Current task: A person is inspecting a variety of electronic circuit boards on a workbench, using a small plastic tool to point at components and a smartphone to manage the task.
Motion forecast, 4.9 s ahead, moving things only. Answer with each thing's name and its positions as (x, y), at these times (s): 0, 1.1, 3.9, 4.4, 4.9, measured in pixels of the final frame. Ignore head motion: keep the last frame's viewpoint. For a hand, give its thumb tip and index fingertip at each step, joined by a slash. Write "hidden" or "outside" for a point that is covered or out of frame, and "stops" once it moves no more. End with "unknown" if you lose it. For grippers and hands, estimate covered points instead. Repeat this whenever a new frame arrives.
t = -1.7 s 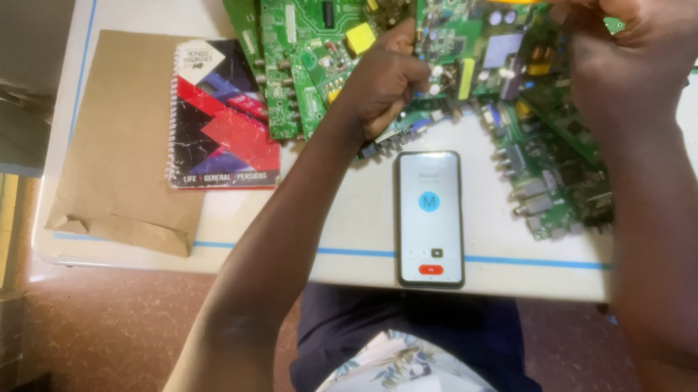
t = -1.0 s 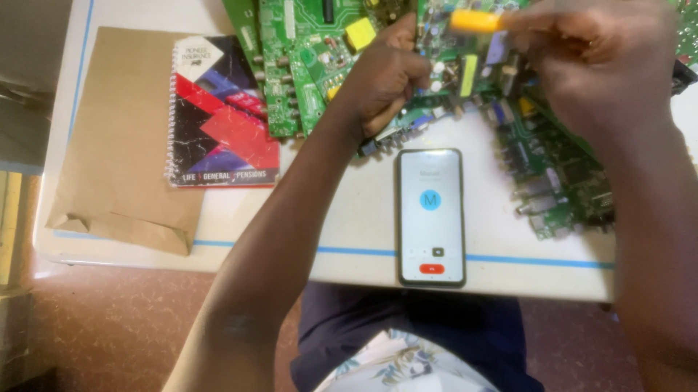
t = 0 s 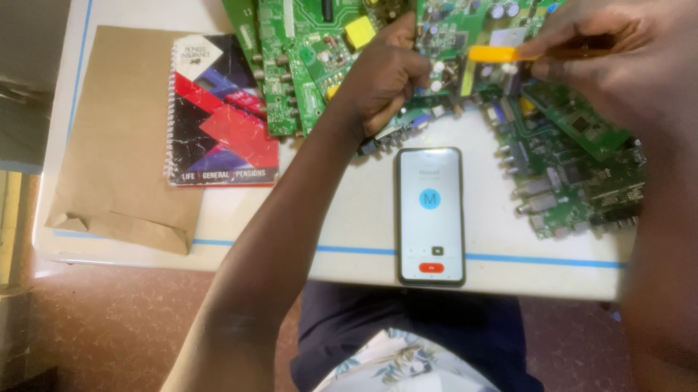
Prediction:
green circuit board with silver heatsink: (489, 28) (499, 18) (501, 11) stops
yellow toothbrush: (517, 53) (554, 72) outside outside outside
left hand: (431, 83)/(435, 47) (433, 81)/(412, 15) (431, 81)/(428, 17) (431, 80)/(416, 11) (431, 80)/(421, 13)
right hand: (530, 50)/(529, 40) (570, 57)/(570, 43) outside outside outside

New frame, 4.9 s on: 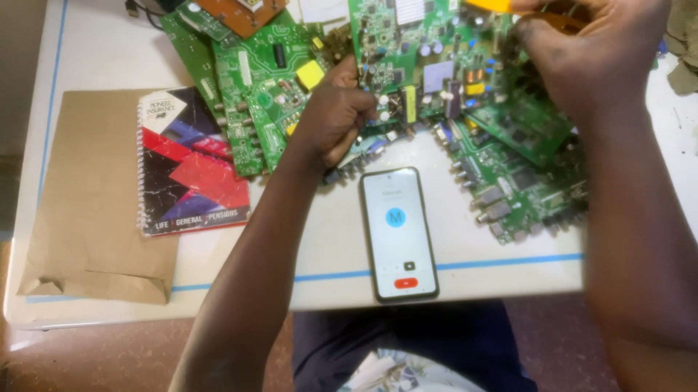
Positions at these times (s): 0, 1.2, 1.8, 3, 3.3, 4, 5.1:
yellow toothbrush: (508, 7) (521, 14) (479, 39) (559, 8) (579, 0) hidden hidden
left hand: (378, 111)/(362, 54) (379, 113)/(372, 70) (383, 110)/(399, 68) (380, 111)/(361, 56) (379, 116)/(358, 51) (378, 115)/(351, 57) (388, 111)/(370, 57)
right hand: (517, 16)/outside (505, 32)/(510, 7) (485, 51)/outside outside outside/(567, 8) outside/(608, 13) outside/(577, 10)

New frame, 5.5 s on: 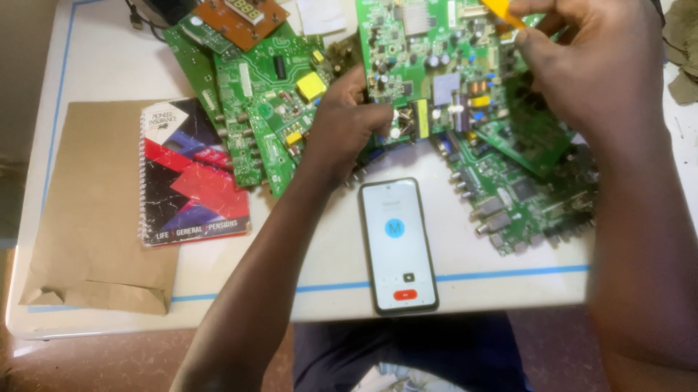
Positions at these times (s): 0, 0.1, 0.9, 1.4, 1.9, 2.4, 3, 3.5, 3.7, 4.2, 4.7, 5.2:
green circuit board with silver heatsink: (434, 57) (431, 57) (427, 57) (428, 58) (427, 65) (399, 75) (401, 98) stops
yellow toothbrush: (513, 20) (512, 29) (513, 39) (517, 44) (557, 30) (429, 173) (435, 275) (433, 292) (430, 290) (436, 252) (428, 296) (437, 272)
left hand: (390, 124)/(364, 67) (389, 126)/(363, 70) (384, 127)/(357, 73) (384, 129)/(359, 69) (379, 127)/(355, 65) (356, 106)/(349, 69) (347, 131)/(315, 126) (360, 118)/(326, 112) (362, 116)/(324, 106) (363, 115)/(329, 111) stops
right hand: (524, 31)/(521, 20) (527, 39)/(511, 16) (539, 50)/(531, 42) (543, 56)/(521, 38) (526, 28)/(537, 71) (432, 180)/(412, 189) (452, 262)/(410, 296) (446, 281)/(403, 313) (449, 280)/(407, 317) (452, 252)/(408, 273) (440, 289)/(390, 316) (449, 266)/(418, 292)

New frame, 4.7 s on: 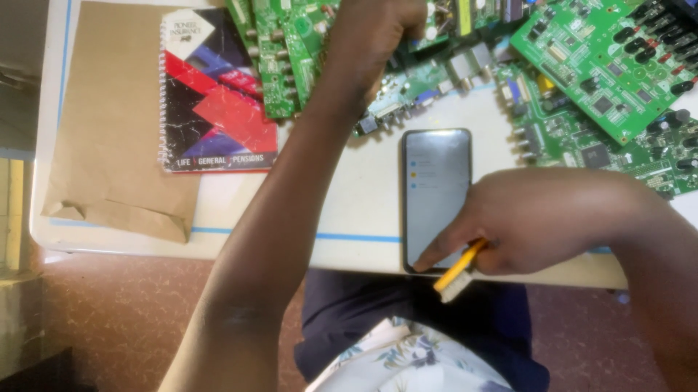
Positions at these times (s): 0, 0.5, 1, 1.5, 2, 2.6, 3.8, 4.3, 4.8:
yellow toothbrush: (468, 257) (481, 233) (490, 200) (491, 194) (484, 214) (494, 154) (500, 167) (495, 176) (496, 175)
right hand: (485, 252)/(421, 272) (499, 228)/(454, 252) (512, 201)/(460, 218) (508, 197)/(457, 212) (503, 207)/(452, 224) (506, 160)/(463, 169) (521, 173)/(479, 183) (513, 177)/(469, 187) (514, 177)/(472, 187)

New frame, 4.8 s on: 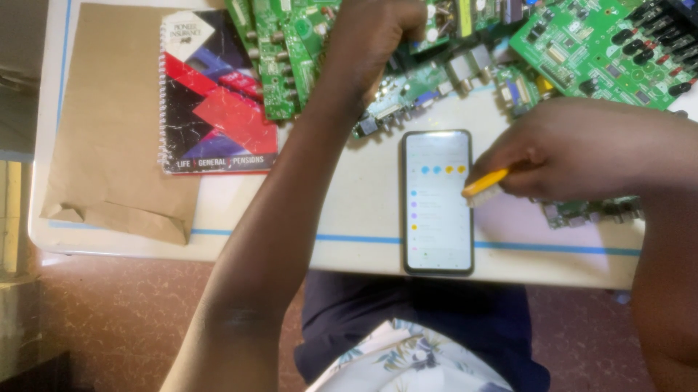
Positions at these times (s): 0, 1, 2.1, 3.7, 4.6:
green circuit board with silver heatsink: (473, 15) (475, 15) (475, 16) outside outside
yellow toothbrush: (496, 176) (506, 156) (509, 177) hidden outside
left hand: (421, 43)/(379, 24) (420, 45)/(380, 30) (420, 44)/(381, 28) outside outside
right hand: (514, 177)/(472, 188) (522, 161)/(480, 168) (518, 176)/(468, 198) unknown

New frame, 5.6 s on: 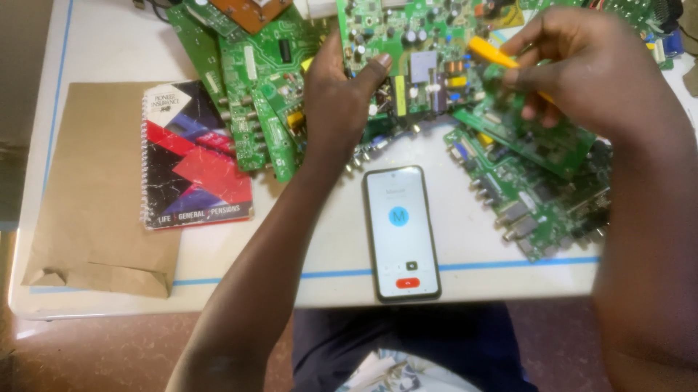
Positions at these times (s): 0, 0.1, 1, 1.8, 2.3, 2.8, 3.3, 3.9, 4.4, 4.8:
yellow toothbrush: (506, 61) (506, 45) (492, 61) (504, 53) (489, 52) (478, 66) (474, 72) (445, 112) (451, 97) (447, 85)
right hand: (507, 76)/(506, 55) (506, 65)/(506, 44) (495, 75)/(490, 59) (507, 69)/(503, 53) (493, 64)/(489, 43) (487, 68)/(480, 52) (476, 79)/(475, 61) (457, 119)/(441, 108) (460, 114)/(444, 102) (461, 97)/(444, 84)

